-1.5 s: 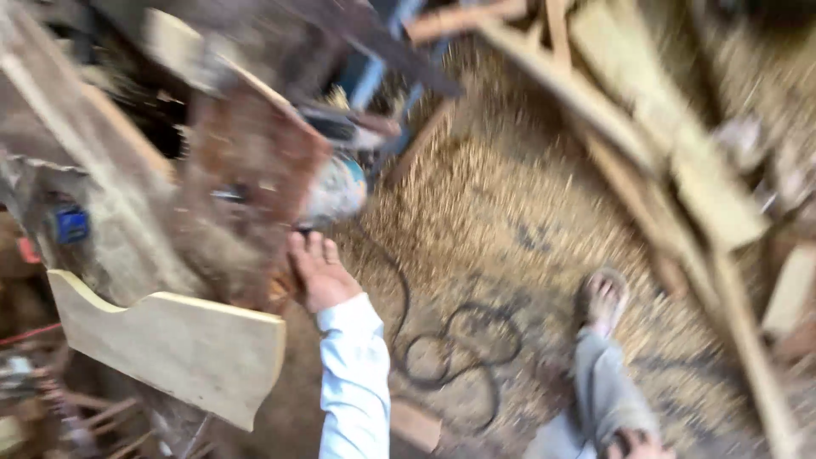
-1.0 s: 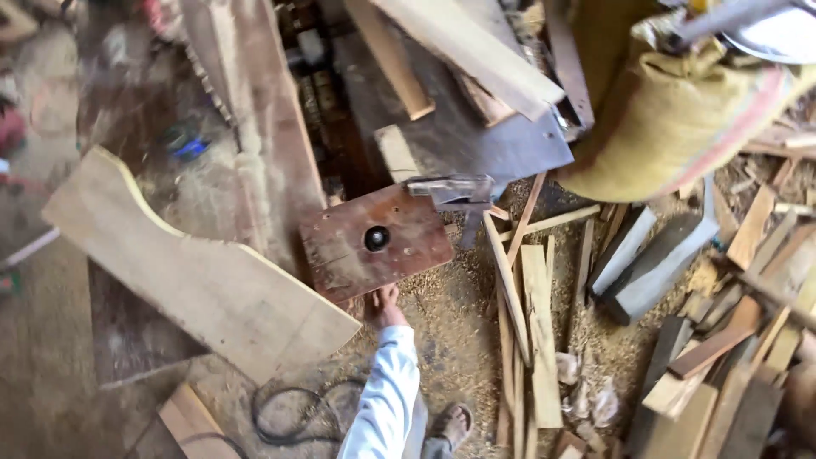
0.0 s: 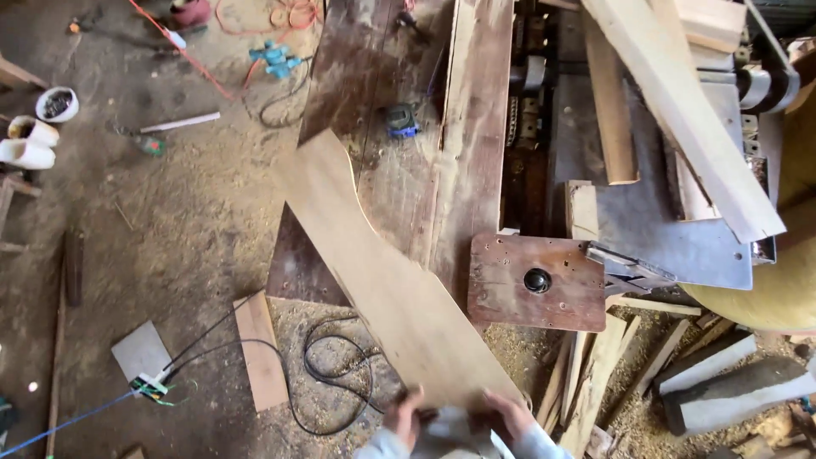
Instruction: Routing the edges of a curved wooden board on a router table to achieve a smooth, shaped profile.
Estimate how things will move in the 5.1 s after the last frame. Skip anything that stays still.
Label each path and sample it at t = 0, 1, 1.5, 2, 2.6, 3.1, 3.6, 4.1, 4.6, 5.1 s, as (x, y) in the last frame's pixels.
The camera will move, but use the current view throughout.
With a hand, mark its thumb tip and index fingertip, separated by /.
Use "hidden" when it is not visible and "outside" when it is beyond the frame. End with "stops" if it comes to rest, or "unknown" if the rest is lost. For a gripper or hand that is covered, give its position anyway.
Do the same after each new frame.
curved light wooden board: (389, 293) (455, 353) (404, 325) (398, 316) (401, 314) (397, 314) (395, 309) stops
left hand: (421, 387)/(423, 381) (395, 348)/(398, 346) (347, 328)/(345, 325) (343, 322)/(343, 316) (345, 319)/(342, 314) (343, 320)/(341, 318) (344, 317)/(334, 316) stops
right hand: (481, 391)/(475, 398) (619, 375)/(619, 370) (556, 344)/(556, 350) (548, 330)/(540, 347) (547, 327)/(542, 340) (545, 323)/(539, 334) (542, 322)/(535, 336) (541, 319)/(534, 335) stops

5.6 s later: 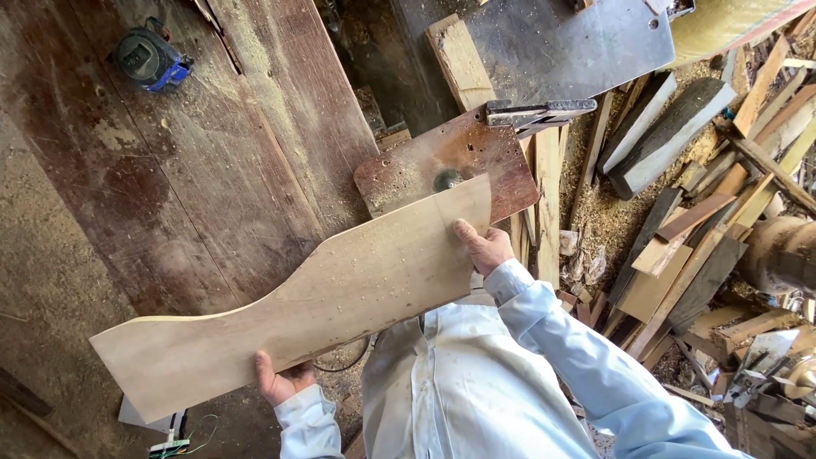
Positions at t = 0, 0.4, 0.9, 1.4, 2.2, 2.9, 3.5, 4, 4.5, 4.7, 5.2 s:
curved light wooden board: (306, 309) (301, 311) (292, 317) (265, 335) (287, 446) (401, 453) outside outside outside outside (444, 443)
left hand: (262, 353)/(261, 346) (259, 356)/(257, 350) (253, 361)/(252, 354) (226, 378)/(229, 363) (160, 445)/(168, 450) (267, 445)/(278, 443) outside outside outside outside outside
right hand: (457, 221)/(465, 240) (450, 224)/(465, 245) (444, 228)/(448, 235) (408, 236)/(437, 247) (473, 368)/(454, 343) (574, 366)/(564, 345) (595, 375)/(586, 360) (616, 396)/(598, 373) (643, 408)/(611, 375) (644, 398)/(605, 355) (599, 359)/(587, 333)

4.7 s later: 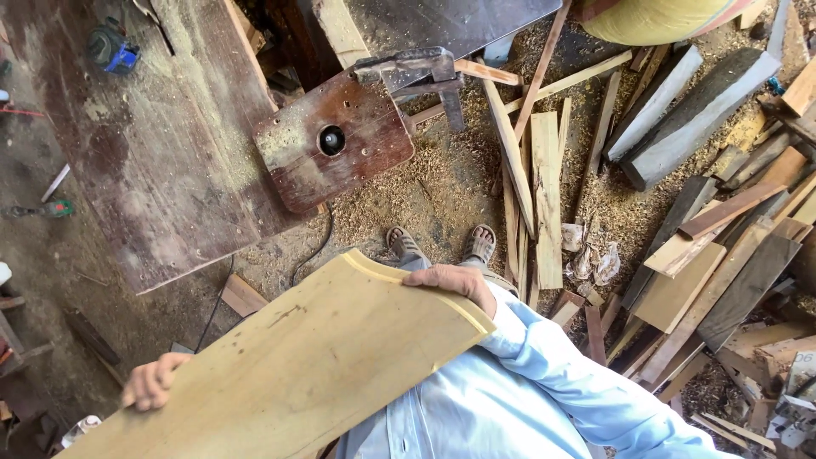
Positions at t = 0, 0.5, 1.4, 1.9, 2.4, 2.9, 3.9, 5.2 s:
curved light wooden board: (249, 385) (286, 365) (281, 351) (276, 339) (316, 330) (321, 341) (316, 348) (292, 316)
left hand: (141, 399)/(142, 412) (181, 380)/(185, 383) (196, 424)/(217, 408) (193, 384)/(231, 355) (248, 358)/(242, 328) (221, 344)/(218, 341) (217, 358)/(215, 350) (277, 329)/(312, 303)
right hand: (420, 319)/(406, 283) (427, 296)/(418, 271) (440, 284)/(432, 261) (476, 262)/(474, 258) (492, 267)/(488, 254) (486, 298)/(479, 258) (465, 292)/(461, 260) (423, 332)/(415, 270)

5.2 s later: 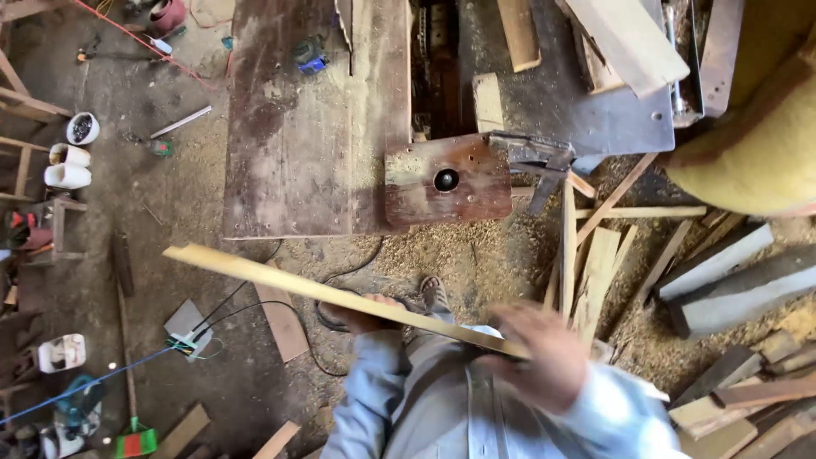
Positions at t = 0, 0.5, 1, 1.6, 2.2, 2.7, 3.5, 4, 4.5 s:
curved light wooden board: (357, 303) (479, 321) (542, 324) (581, 291) (582, 280) (580, 279) (588, 275) stops
left hand: (327, 313)/(367, 303) (335, 280)/(352, 261) (392, 253)/(391, 253) (417, 235)/(411, 215) (420, 229)/(412, 210) (421, 228)/(414, 209) (427, 218)/(422, 202) stops
right hand: (475, 361)/(485, 305) (521, 313)/(547, 315) (585, 297)/(589, 309) (600, 266)/(626, 281) (619, 265)/(636, 276) (622, 270)/(635, 270) (635, 277)/(651, 278) stops

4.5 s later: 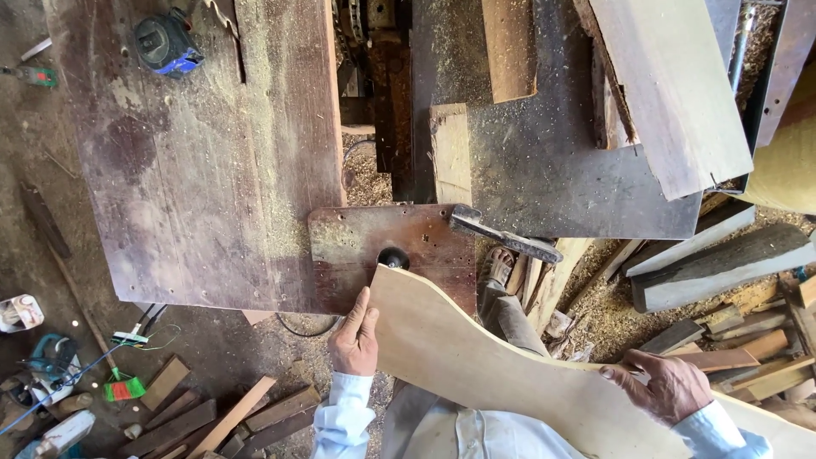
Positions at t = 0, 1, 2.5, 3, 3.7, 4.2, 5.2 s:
curved light wooden board: (560, 402) (552, 396) (535, 384) (524, 379) (510, 367) (498, 358) (483, 343)
left hand: (375, 311)/(366, 293) (364, 308)/(320, 291) (342, 301)/(298, 280) (330, 294)/(290, 273) (317, 282)/(281, 262) (309, 276)/(279, 257) (303, 266)/(294, 268)
right hand: (610, 373)/(626, 351) (604, 368)/(619, 357) (581, 355)/(600, 351) (570, 349)/(588, 347) (556, 342)/(572, 340) (547, 332)/(567, 325) (530, 316)/(552, 318)

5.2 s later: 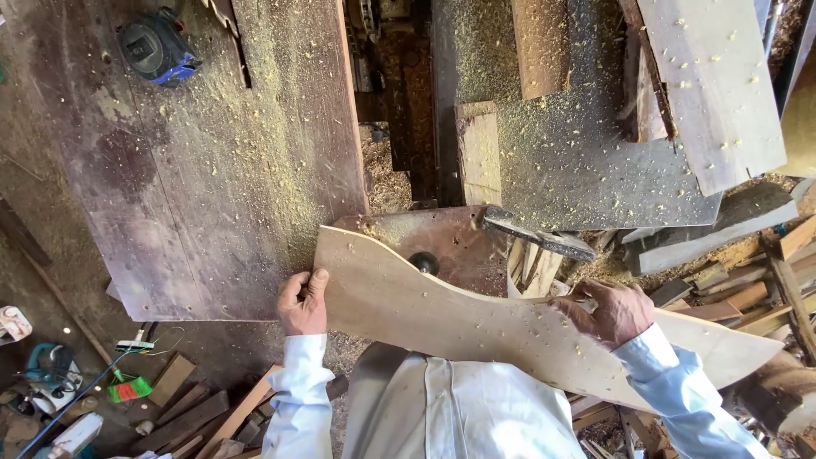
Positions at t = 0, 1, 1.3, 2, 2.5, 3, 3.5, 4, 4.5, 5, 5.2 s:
curved light wooden board: (515, 334) (500, 327) (497, 325) (485, 318) (475, 317) (470, 312) (459, 311) (453, 308) stops
left hand: (325, 271)/(316, 274) (312, 264)/(302, 270) (308, 261)/(299, 270) (296, 256)/(288, 263) (285, 254)/(279, 261) (280, 253)/(272, 262) (269, 248)/(265, 256) (266, 241)/(257, 243) (264, 242)/(256, 242) stops
right hand: (558, 304)/(577, 304) (527, 298)/(541, 319) (509, 303)/(524, 320) (498, 296)/(509, 315) (489, 293)/(500, 311) (484, 288)/(494, 309) (480, 286)/(485, 306) (465, 294)/(475, 302) (477, 367)/(479, 314) (495, 341)/(476, 313) (491, 339)/(473, 312)

